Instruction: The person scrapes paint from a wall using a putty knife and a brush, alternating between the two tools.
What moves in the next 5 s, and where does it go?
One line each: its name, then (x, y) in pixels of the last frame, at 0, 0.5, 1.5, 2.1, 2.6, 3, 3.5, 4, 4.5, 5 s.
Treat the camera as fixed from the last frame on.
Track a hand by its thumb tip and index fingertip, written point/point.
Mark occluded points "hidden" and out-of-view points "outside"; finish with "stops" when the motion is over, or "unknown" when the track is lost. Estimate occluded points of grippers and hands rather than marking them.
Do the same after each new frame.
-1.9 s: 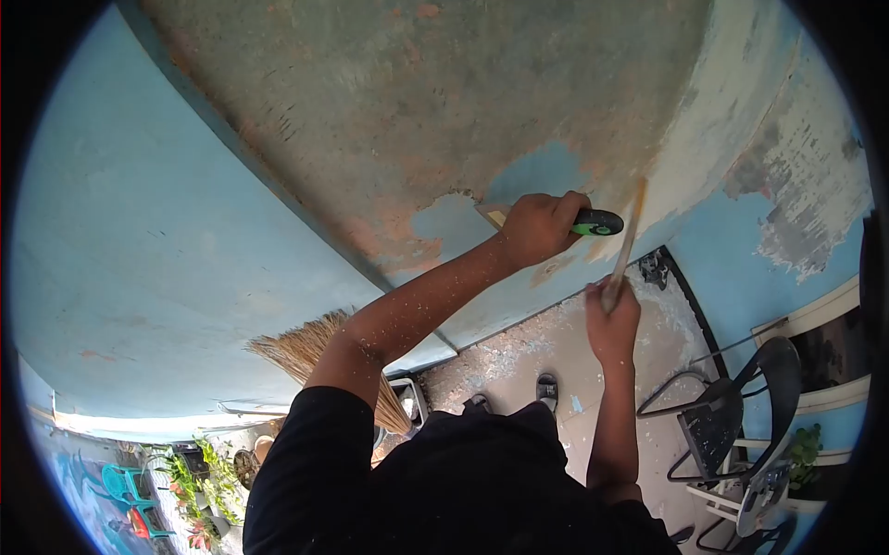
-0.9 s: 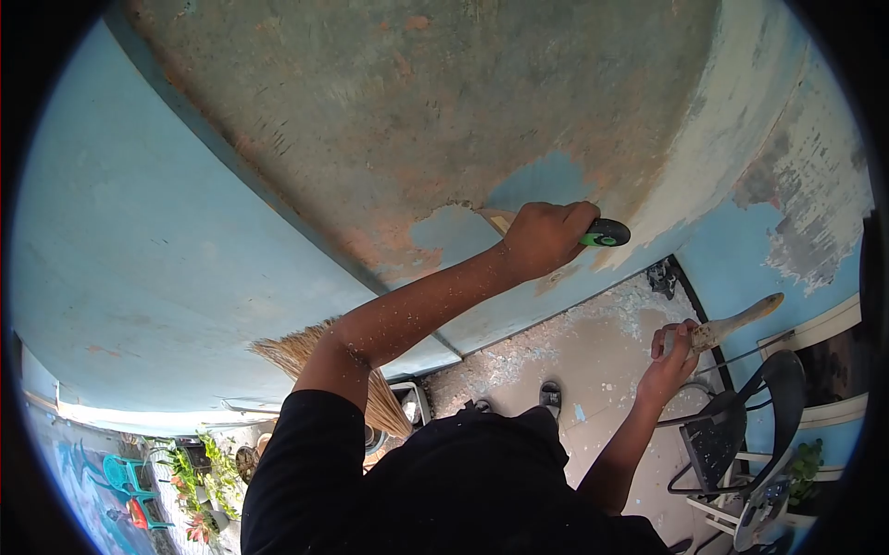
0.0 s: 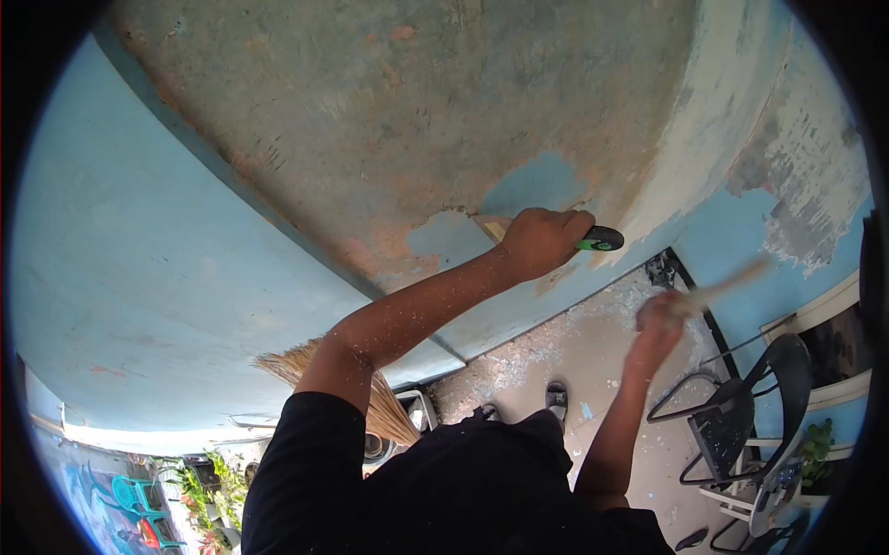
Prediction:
putty knife with green and black handle: (574, 237) (574, 243) (574, 232) (574, 229) (572, 242) (573, 223) (570, 201) (561, 195) (553, 199) (546, 185)
worn paintbrush with yellow-tipped handle: (706, 294) (695, 331) (716, 303) (708, 286) (732, 294) (705, 291) (708, 261) (621, 213) (772, 204) (727, 175)
left hand: (577, 244)/(583, 225) (576, 252)/(582, 233) (577, 240)/(582, 220) (578, 236)/(580, 218) (576, 249)/(581, 230) (578, 233)/(581, 212) (578, 208)/(576, 186) (572, 197)/(566, 176) (567, 198)/(559, 180) (562, 179)/(548, 164)
right hand: (664, 294)/(656, 294) (658, 330)/(656, 328) (679, 291)/(671, 287) (661, 284)/(664, 280) (700, 288)/(690, 281) (674, 295)/(665, 299) (676, 274)/(668, 279) (654, 249)/(671, 238) (704, 215)/(713, 214) (674, 216)/(681, 212)

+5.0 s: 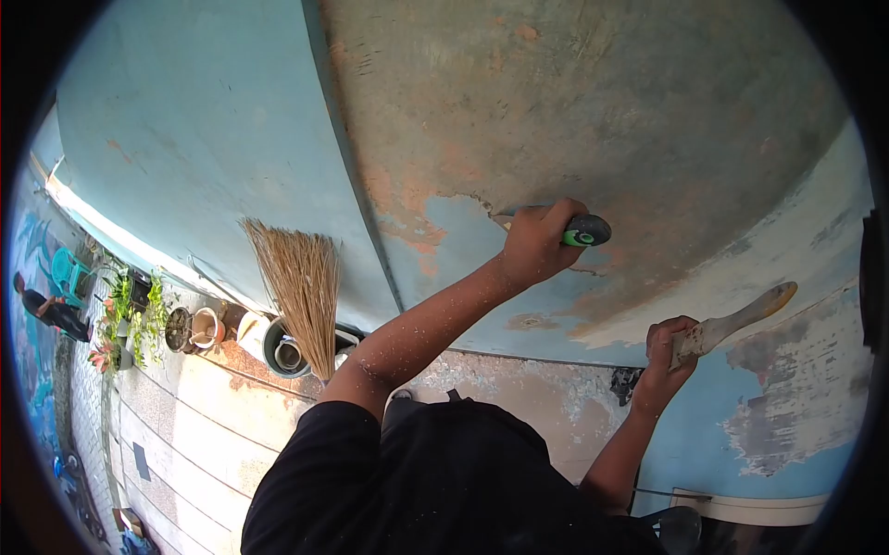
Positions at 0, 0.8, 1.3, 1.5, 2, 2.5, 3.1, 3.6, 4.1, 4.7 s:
putty knife with green and black handle: (568, 230) (572, 235) (568, 237) (568, 239) (567, 243) (563, 250) (559, 256) (556, 257) (557, 246) (555, 246)
worn paintbrush with yellow-tipped handle: (726, 326) (617, 267) (796, 369) (703, 316) (681, 301) (744, 388) (755, 350) (704, 319) (692, 309) (685, 302)
left hand: (584, 235)/(580, 213) (585, 238)/(585, 218) (581, 241)/(581, 221) (582, 244)/(582, 226) (582, 248)/(579, 230) (578, 254)/(576, 236) (575, 259)/(572, 242) (572, 260)/(569, 242) (571, 248)/(568, 228) (571, 250)/(565, 229)
right hand: (658, 329)/(666, 330) (655, 329)/(667, 316) (732, 338)/(731, 335) (640, 314)/(645, 317) (641, 349)/(640, 322) (650, 354)/(680, 319) (694, 344)/(698, 339) (642, 336)/(657, 332) (632, 327)/(648, 325) (631, 327)/(646, 318)

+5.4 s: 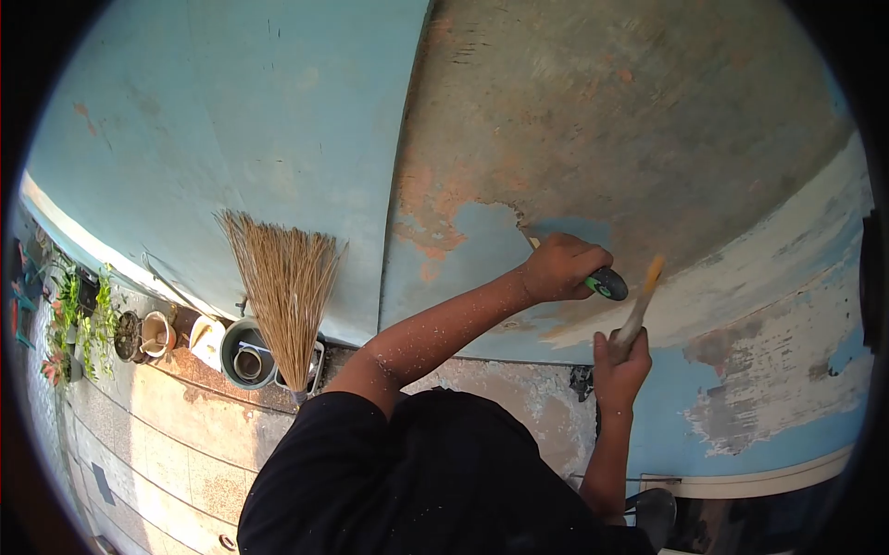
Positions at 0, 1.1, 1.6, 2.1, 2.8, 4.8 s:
putty knife with green and black handle: (588, 276) (589, 287) (594, 263) (529, 207) (597, 199) (620, 245)
worn paintbrush with yellow-tipped handle: (638, 311) (731, 389) (682, 365) (668, 353) (634, 398) (718, 374)
left hand: (598, 279)/(603, 267) (599, 289)/(603, 273) (610, 270)/(612, 250) (552, 220)/(539, 187) (618, 225)/(606, 198) (624, 266)/(629, 251)
right hand: (636, 343)/(652, 342) (688, 367)/(683, 374) (649, 366)/(647, 366) (629, 363)/(631, 366) (594, 402)/(595, 407) (685, 354)/(681, 350)

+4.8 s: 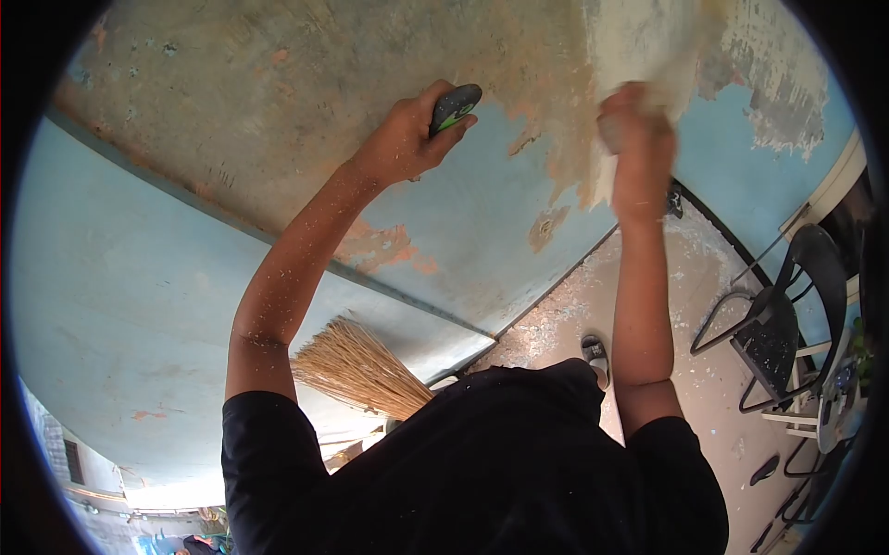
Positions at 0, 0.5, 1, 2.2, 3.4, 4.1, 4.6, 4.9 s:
putty knife with green and black handle: (446, 115) (460, 120) (449, 132) (425, 137) (388, 124) (400, 113) (417, 121) (432, 127)
worn paintbrush with yellow-tipped handle: (660, 86) (538, 96) (484, 128) (468, 117) (643, 89) (611, 98) (557, 97) (590, 103)
left hand: (469, 122)/(461, 106) (482, 132)/(478, 114) (469, 140)/(463, 120) (452, 141)/(440, 131) (420, 109)/(406, 119) (431, 101)/(415, 118) (450, 115)/(432, 123) (459, 127)/(444, 128)
right hand: (601, 112)/(596, 112) (553, 148)/(560, 144) (532, 141)/(544, 135) (513, 155)/(521, 144) (592, 124)/(595, 134) (572, 140)/(578, 150) (548, 144)/(560, 152) (593, 101)/(591, 94)

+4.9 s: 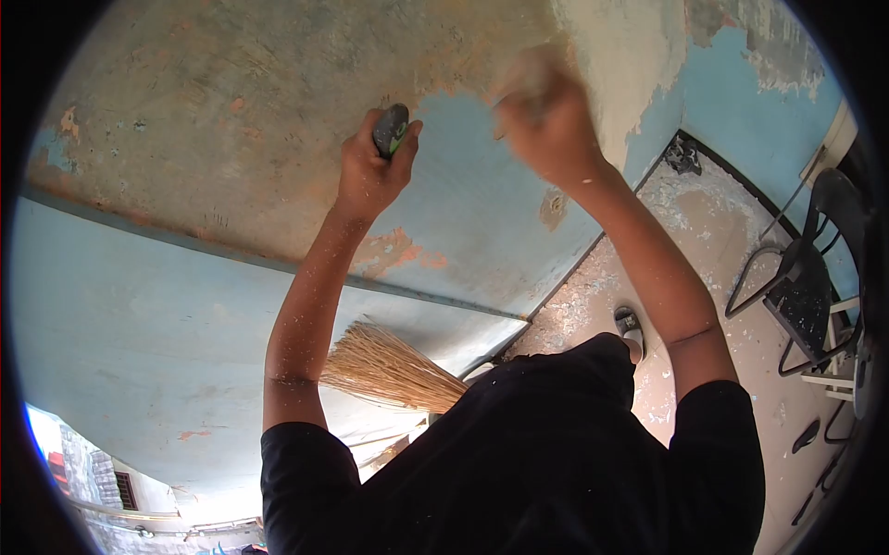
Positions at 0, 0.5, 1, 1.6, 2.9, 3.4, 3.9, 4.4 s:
putty knife with green and black handle: (389, 136) (388, 137) (397, 136) (404, 143) (396, 292) (439, 262) (487, 190) (411, 186)
worn paintbrush with yellow-tipped handle: (532, 76) (610, 47) (583, 49) (543, 94) (550, 205) (607, 196) (616, 161) (629, 154)
left hand: (416, 130)/(402, 134) (417, 128)/(402, 129) (423, 131)/(412, 126) (424, 139)/(412, 138) (382, 269)/(367, 275) (416, 242)/(406, 253) (472, 180)/(460, 181) (407, 159)/(386, 173)
right hand: (533, 73)/(532, 66) (508, 69)/(513, 64) (505, 99)/(510, 87) (525, 107)/(528, 98) (556, 242)/(565, 243) (613, 218)/(618, 227) (622, 183)/(629, 191) (635, 177)/(640, 184)

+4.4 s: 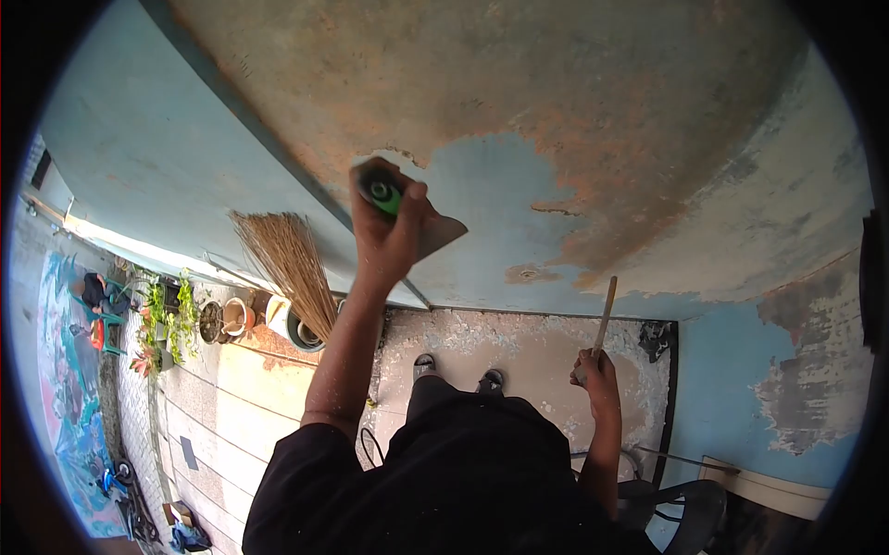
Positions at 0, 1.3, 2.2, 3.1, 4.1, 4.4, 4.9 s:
putty knife with green and black handle: (403, 211) (466, 164) (468, 157) (489, 156) (471, 157) (464, 160) (463, 178)
worn paintbrush with yellow-tipped handle: (601, 333) (553, 365) (530, 235) (613, 343) (616, 314) (614, 336) (498, 225)
left hand: (423, 187)/(400, 174) (481, 196)/(490, 168) (477, 195)/(487, 163) (495, 188)/(509, 157) (477, 198)/(488, 166) (473, 200)/(483, 169) (471, 209)/(485, 181)
right hand: (583, 351)/(582, 357) (504, 376)/(504, 355) (539, 282)/(549, 279) (575, 311)/(568, 300) (579, 324)/(582, 306) (542, 308)/(545, 296) (524, 293)/(536, 287)

